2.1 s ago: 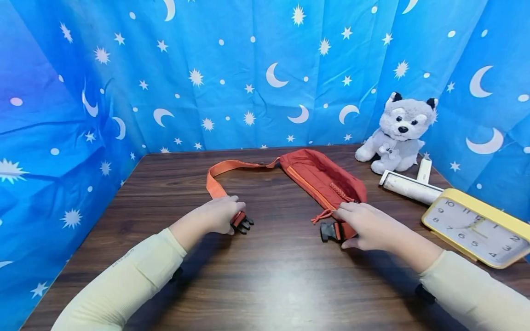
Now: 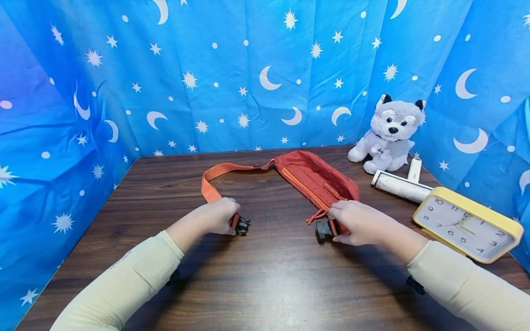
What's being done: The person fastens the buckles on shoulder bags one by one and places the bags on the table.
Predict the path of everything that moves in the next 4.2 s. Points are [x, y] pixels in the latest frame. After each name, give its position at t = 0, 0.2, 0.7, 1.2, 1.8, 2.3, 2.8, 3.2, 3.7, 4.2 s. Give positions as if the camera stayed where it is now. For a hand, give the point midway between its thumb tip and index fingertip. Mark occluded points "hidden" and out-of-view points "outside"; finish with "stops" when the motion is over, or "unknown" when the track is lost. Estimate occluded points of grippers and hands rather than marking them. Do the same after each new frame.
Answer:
left hand: [239, 226] [241, 225] [247, 223] [252, 223] [257, 223] [260, 223] [264, 223] [268, 224] [270, 222] [274, 224]
right hand: [335, 230] [335, 229] [334, 227] [335, 224] [332, 223] [329, 223] [328, 223] [327, 223] [323, 223] [322, 223]

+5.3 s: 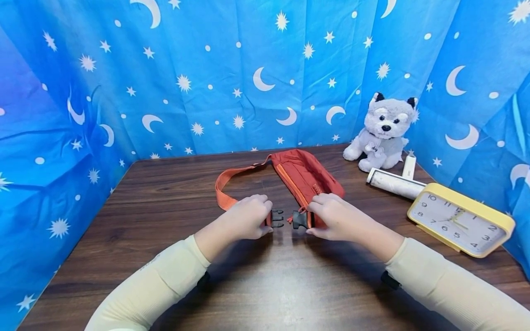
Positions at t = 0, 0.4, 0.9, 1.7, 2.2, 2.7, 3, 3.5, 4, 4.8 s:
left hand: [272, 223] [272, 222] [272, 222] [275, 224] [277, 224] [278, 225] [279, 225] [280, 225] [282, 224] [284, 222]

